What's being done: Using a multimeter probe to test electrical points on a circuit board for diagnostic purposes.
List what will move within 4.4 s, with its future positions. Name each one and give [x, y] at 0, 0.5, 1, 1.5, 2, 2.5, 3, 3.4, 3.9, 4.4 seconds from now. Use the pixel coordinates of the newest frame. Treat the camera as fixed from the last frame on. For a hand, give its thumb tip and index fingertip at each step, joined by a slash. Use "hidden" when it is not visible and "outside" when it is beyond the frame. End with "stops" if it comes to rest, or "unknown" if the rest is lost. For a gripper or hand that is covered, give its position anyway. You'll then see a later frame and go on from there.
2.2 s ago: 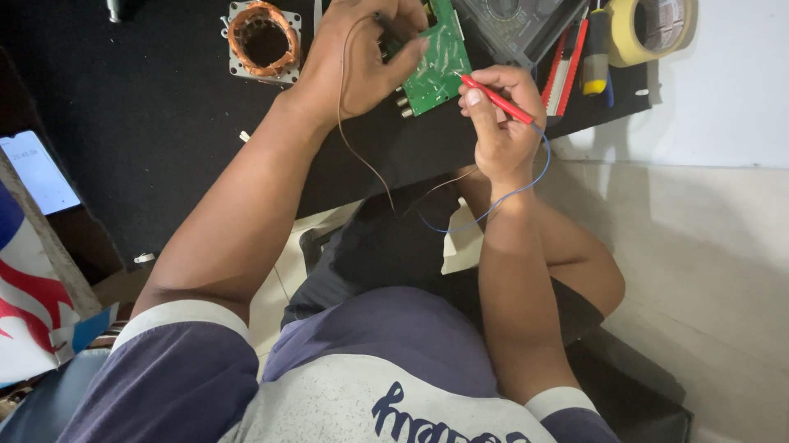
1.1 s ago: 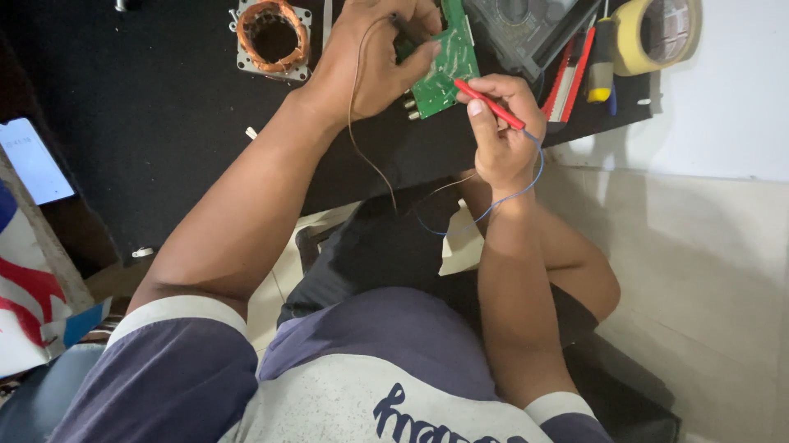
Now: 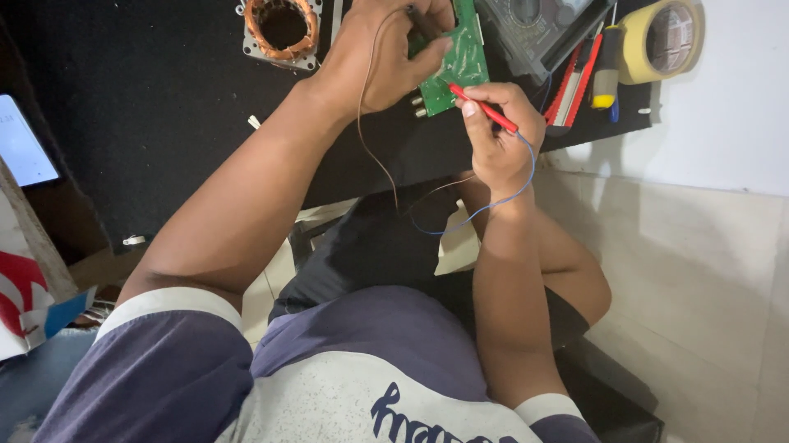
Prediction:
right hand: [470, 100]/[469, 95] [470, 100]/[468, 96] [470, 100]/[469, 95] [476, 96]/[477, 89] stops

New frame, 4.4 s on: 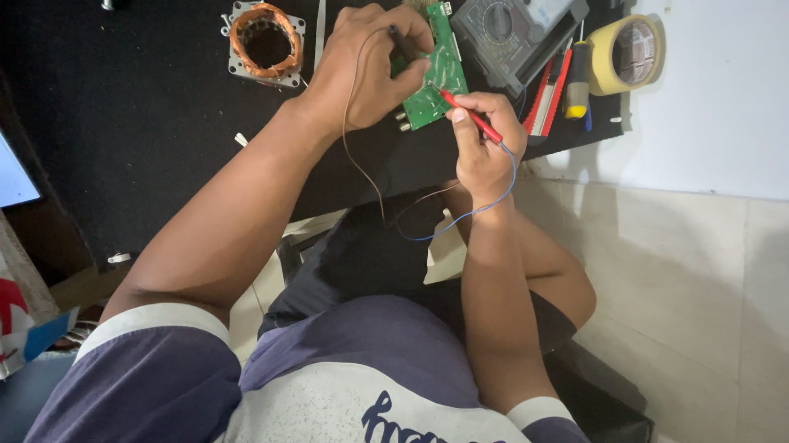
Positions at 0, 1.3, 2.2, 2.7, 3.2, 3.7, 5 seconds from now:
red multimeter probe: [472, 117] [483, 116] [483, 118] [485, 121] [484, 119] [490, 110] [492, 110]
right hand: [461, 109]/[460, 104] [473, 106]/[468, 99] [471, 105]/[467, 103] [472, 108]/[469, 104] [473, 107]/[469, 104] [480, 102]/[478, 95] [483, 102]/[481, 93]

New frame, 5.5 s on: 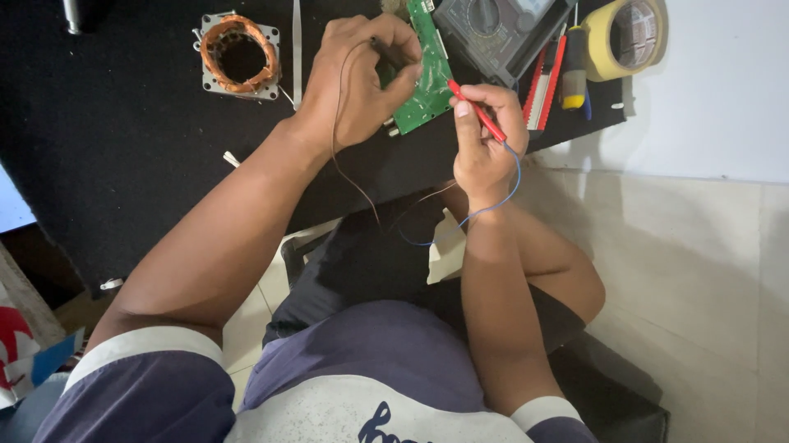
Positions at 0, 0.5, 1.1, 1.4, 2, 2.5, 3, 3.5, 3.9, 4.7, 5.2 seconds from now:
black multimeter probe: [387, 54] [389, 53] [388, 53] [388, 55] [384, 56] [385, 55] [385, 56] [387, 54] [388, 56] [378, 36] [383, 39]
left hand: [416, 68]/[413, 59] [417, 69]/[415, 61] [417, 69]/[416, 61] [419, 70]/[417, 62] [420, 69]/[420, 61] [420, 71]/[419, 58] [418, 69]/[417, 62] [421, 71]/[421, 60] [419, 68]/[417, 59] [417, 45]/[412, 33] [420, 50]/[414, 38]

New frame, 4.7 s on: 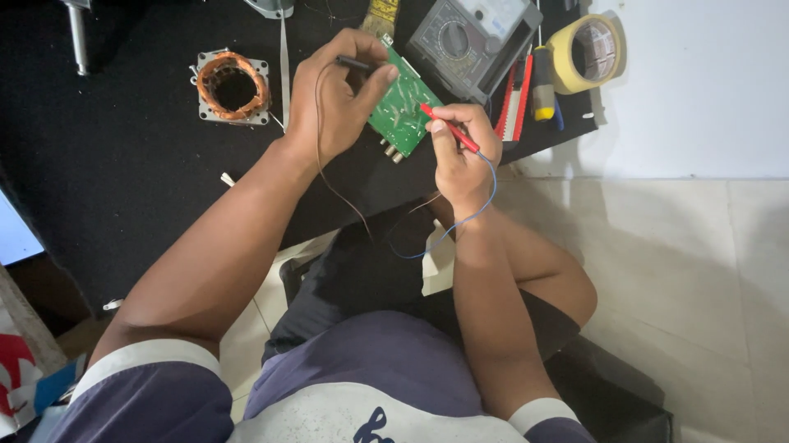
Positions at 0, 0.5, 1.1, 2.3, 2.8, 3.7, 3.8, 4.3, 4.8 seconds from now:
red multimeter probe: [450, 128] [450, 128] [450, 126] [450, 127] [444, 116] stops
right hand: [439, 119]/[437, 115] [440, 120]/[436, 116] [439, 119]/[436, 114] [439, 118]/[436, 114] [435, 113]/[432, 101] stops

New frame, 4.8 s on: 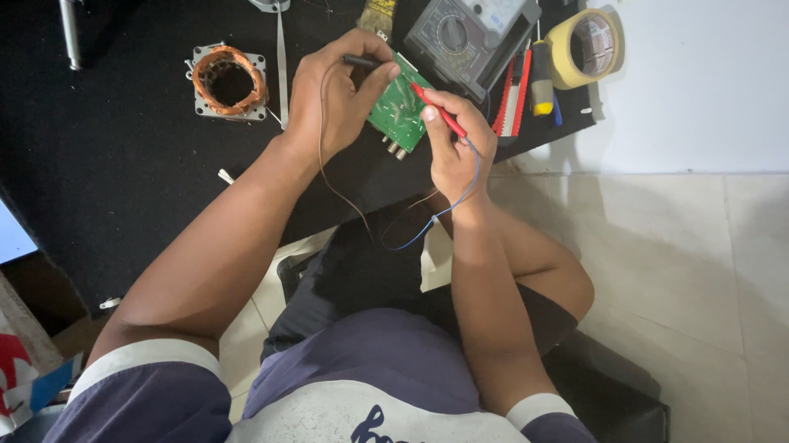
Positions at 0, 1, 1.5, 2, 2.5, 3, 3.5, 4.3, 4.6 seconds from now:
red multimeter probe: [439, 111] [461, 118] [462, 129] [462, 129] [461, 129] [461, 131] [461, 129] [452, 117] [444, 112]
right hand: [430, 109]/[426, 96] [448, 110]/[448, 102] [449, 118]/[447, 114] [452, 120]/[447, 117] [450, 121]/[446, 118] [451, 120]/[446, 118] [450, 120]/[446, 118] [445, 117]/[442, 105] [439, 113]/[435, 99]

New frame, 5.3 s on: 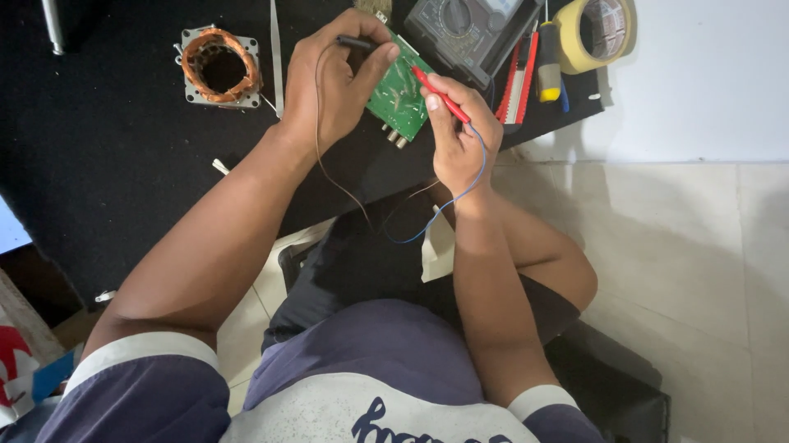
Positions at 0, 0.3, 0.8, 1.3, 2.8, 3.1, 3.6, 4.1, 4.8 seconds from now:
red multimeter probe: [443, 96] [441, 95] [441, 96] [442, 95] [444, 95] [443, 96] [442, 95] [441, 95] [453, 108]
right hand: [434, 97]/[430, 81] [433, 97]/[429, 81] [434, 96]/[429, 81] [435, 97]/[429, 81] [439, 96]/[433, 80] [436, 97]/[431, 81] [435, 97]/[430, 80] [435, 97]/[429, 81] [443, 103]/[444, 94]

